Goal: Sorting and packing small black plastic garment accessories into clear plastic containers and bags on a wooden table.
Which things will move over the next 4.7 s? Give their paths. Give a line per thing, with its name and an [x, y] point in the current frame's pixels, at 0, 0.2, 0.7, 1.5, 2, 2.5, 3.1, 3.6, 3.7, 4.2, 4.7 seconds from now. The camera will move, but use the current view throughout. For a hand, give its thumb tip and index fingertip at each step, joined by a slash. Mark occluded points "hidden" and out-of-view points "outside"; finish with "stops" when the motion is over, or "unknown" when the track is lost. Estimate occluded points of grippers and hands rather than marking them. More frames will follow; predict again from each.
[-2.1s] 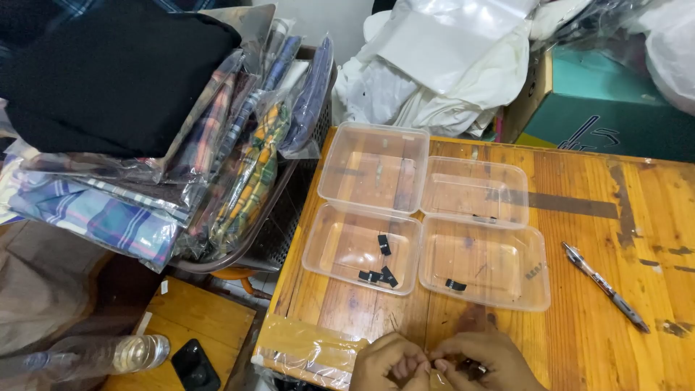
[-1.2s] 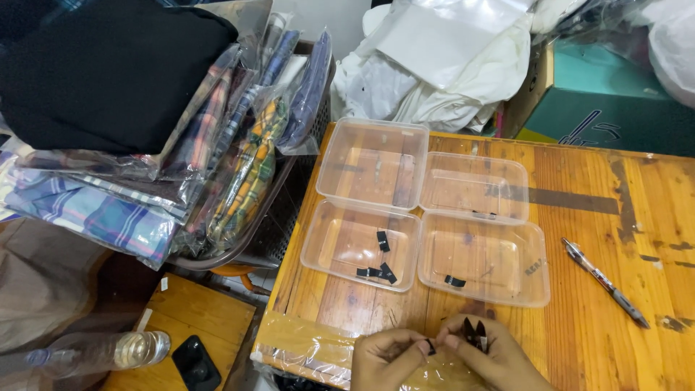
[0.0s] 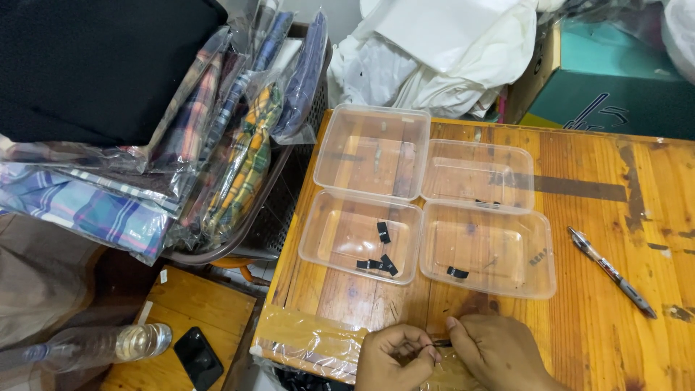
black thread snips: [445, 343] [445, 343] [446, 339] [447, 336] [448, 340] [449, 346] [449, 343] [445, 342] [445, 342] [446, 343] [462, 358]
taped clear plastic bag of black labels: [309, 373] [309, 373] [309, 373] [309, 373] [309, 373] [309, 373] [309, 373] [309, 373] [309, 373] [309, 373] outside
small black label: [431, 344] [431, 345] [430, 340] [375, 236] stops
left hand: [434, 350]/[435, 355] [434, 350]/[435, 355] [433, 349]/[436, 354] [376, 241]/[376, 259] [350, 272]/[352, 282] outside/[355, 382] outside outside outside outside [250, 359]/[263, 353]
right hand: [452, 323]/[473, 353] [451, 322]/[474, 354] [453, 319]/[478, 352] [451, 318]/[459, 341] [452, 321]/[456, 346] [454, 332]/[457, 352] [451, 324]/[474, 358] [448, 328]/[470, 360] [447, 328]/[463, 360] [448, 329]/[460, 355] [443, 378]/[439, 354]

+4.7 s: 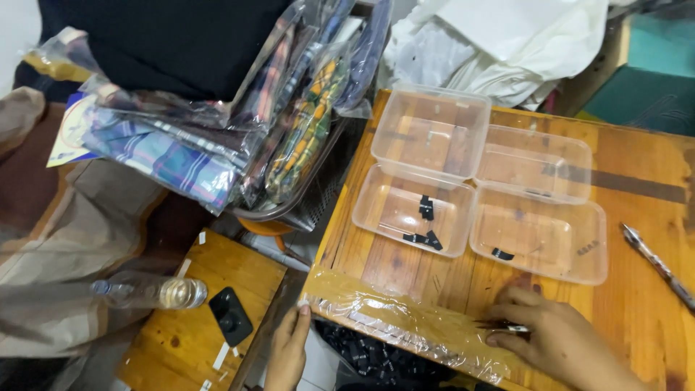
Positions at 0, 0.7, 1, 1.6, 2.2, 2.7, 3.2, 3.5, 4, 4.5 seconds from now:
black thread snips: [506, 327] [501, 327] [507, 334] [496, 365] outside hidden hidden hidden hidden outside
taped clear plastic bag of black labels: [391, 353] [386, 348] [388, 348] [391, 349] [393, 358] [403, 364] [397, 353] [391, 350] [390, 367] outside
left hand: [304, 306]/[310, 306] [309, 314]/[320, 315] [307, 311]/[318, 312] [304, 303]/[317, 308] [312, 302]/[320, 308] [310, 300]/[318, 301] [320, 316]/[329, 309] [314, 310]/[319, 296] [311, 323]/[303, 293] outside
right hand: [486, 343]/[482, 322] [508, 337]/[497, 317] [512, 334]/[501, 316] [487, 378]/[480, 365] [459, 375]/[463, 370] [501, 390]/[497, 374] [495, 380]/[499, 381] [474, 369]/[485, 375] outside outside

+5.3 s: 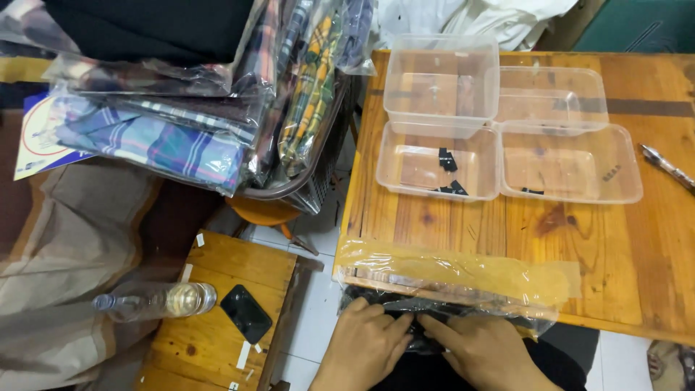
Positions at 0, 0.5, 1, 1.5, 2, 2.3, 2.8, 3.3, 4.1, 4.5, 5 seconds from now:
shallow clear container with several black labels: [439, 161] [439, 161] [439, 161] [437, 161] [432, 241] [434, 246] [434, 246] [434, 246] [437, 245] [430, 248] [430, 248]
shallow clear container with few black labels: [569, 164] [569, 164] [569, 164] [569, 164] [569, 164] [569, 164] [569, 164] [569, 164] [582, 175] [585, 268] [674, 379]
black thread snips: hidden hidden [468, 342] [489, 345] [524, 316] [509, 325] [524, 336] [518, 317] [576, 216] [564, 306] [614, 278]
taped clear plastic bag of black labels: [434, 310] [429, 317] [436, 327] [424, 339] [444, 332] [427, 317] [443, 331] [471, 344] stops
small black label: hidden hidden hidden hidden hidden [456, 324] [462, 328] [468, 333] hidden hidden hidden
left hand: [410, 332]/[409, 317] [413, 338]/[414, 321] [427, 332]/[416, 323] [403, 212]/[430, 189] [419, 290]/[423, 267] [470, 344]/[459, 317] [424, 336]/[408, 329] [486, 362]/[474, 331] [457, 318]/[456, 315] [453, 315]/[453, 309] [448, 317]/[454, 312]
right hand: [446, 346]/[424, 318] [440, 348]/[427, 331] [449, 334]/[447, 323] [458, 331]/[456, 327] [483, 308]/[486, 308] [470, 321]/[473, 317] [481, 327]/[484, 328] [481, 327]/[483, 329] [576, 221]/[566, 193] [561, 309]/[554, 283] [582, 268]/[575, 246]

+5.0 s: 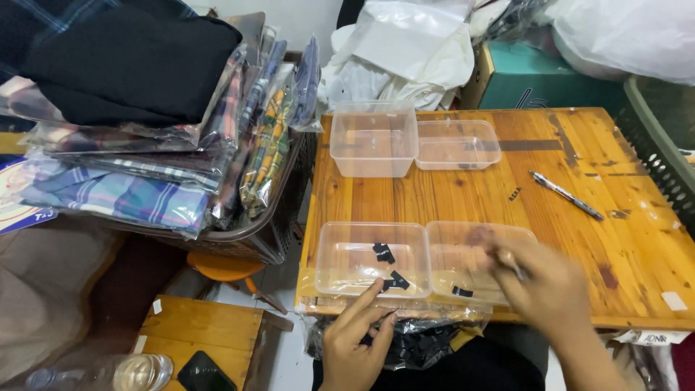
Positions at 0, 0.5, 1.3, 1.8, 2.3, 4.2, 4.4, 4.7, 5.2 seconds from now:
shallow clear container with few black labels: [472, 258] [472, 258] [472, 258] [495, 266] [492, 269] [479, 256] stops
deep clear plastic container: [374, 139] [372, 144] [375, 177] stops
small shallow clear container: [457, 144] [457, 144] [454, 142] [459, 176] [460, 184] [468, 190] stops
black thread snips: [508, 262] [404, 170] [467, 155] [469, 187] [476, 192] hidden hidden [489, 360] [501, 346]
taped clear plastic bag of black labels: [413, 339] [413, 339] [413, 339] [413, 339] [413, 339] [377, 336] stops
left hand: [391, 315]/[396, 311] [385, 313]/[392, 315] [408, 330]/[410, 324] [447, 337]/[435, 344] [459, 306]/[461, 303] [291, 292]/[295, 291] [303, 320]/[305, 315] [294, 328]/[293, 323] [294, 321]/[293, 318]
right hand: [487, 259]/[477, 242] [407, 178]/[404, 177] [473, 161]/[473, 167] [466, 206]/[483, 200] [461, 211]/[462, 206] unknown

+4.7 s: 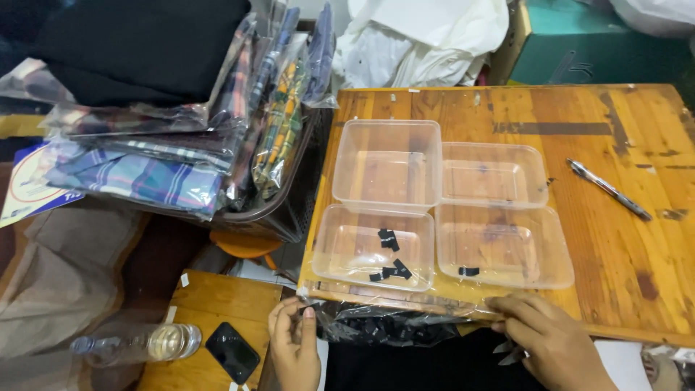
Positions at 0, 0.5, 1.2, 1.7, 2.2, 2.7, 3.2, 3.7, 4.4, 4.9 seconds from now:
shallow clear container with several black labels: [374, 248] [374, 248] [374, 248] [374, 248] [380, 243] [381, 227] stops
shallow clear container with few black labels: [504, 245] [504, 245] [504, 245] [504, 245] [504, 245] [503, 237] [505, 239] [505, 239] [503, 223] [504, 222]
black thread snips: [509, 352] [523, 338] [507, 329] [513, 337] [507, 332] [504, 320] [502, 331] [488, 324] [502, 307] [504, 303]
taped clear plastic bag of black labels: [396, 324] [396, 324] [393, 321] [396, 320] [414, 323] stops
left hand: [309, 312]/[309, 307] [309, 304]/[309, 301] [312, 299]/[312, 299] [325, 316]/[329, 312] [386, 316]/[389, 321] [391, 303]/[390, 311] [394, 304]/[392, 309] [391, 303]/[392, 309] [391, 301]/[390, 305] [390, 300]/[390, 303]
right hand: [513, 326]/[508, 331] [520, 310]/[515, 320] [518, 302]/[510, 315] [512, 305]/[511, 315] [512, 298]/[506, 309] [520, 302]/[506, 301] [506, 292]/[508, 306] [495, 294]/[500, 307] [512, 293]/[500, 288] [529, 282]/[513, 293]

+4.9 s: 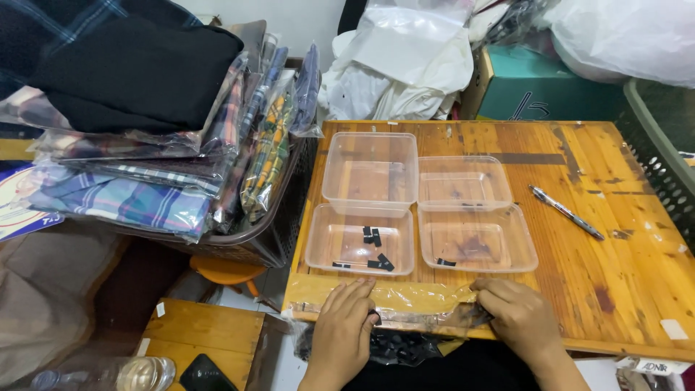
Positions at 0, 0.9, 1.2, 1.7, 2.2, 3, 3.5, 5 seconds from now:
black thread snips: [479, 315] [481, 361] [478, 381] outside [478, 389] [504, 378] outside outside
taped clear plastic bag of black labels: [399, 341] [394, 358] [394, 376] [396, 390] outside [394, 383] outside [366, 389]
left hand: [373, 314]/[373, 317] [372, 329]/[372, 332] [363, 359]/[365, 362] [377, 385]/[376, 384] [370, 380]/[369, 379] [366, 362]/[347, 377] [421, 365]/[398, 318] [301, 306]/[313, 282]
right hand: [501, 295]/[487, 305] [480, 323]/[487, 330] [476, 336]/[484, 347] [490, 356]/[492, 364] [485, 349]/[488, 357] [497, 341]/[503, 353] [482, 368]/[492, 386] outside

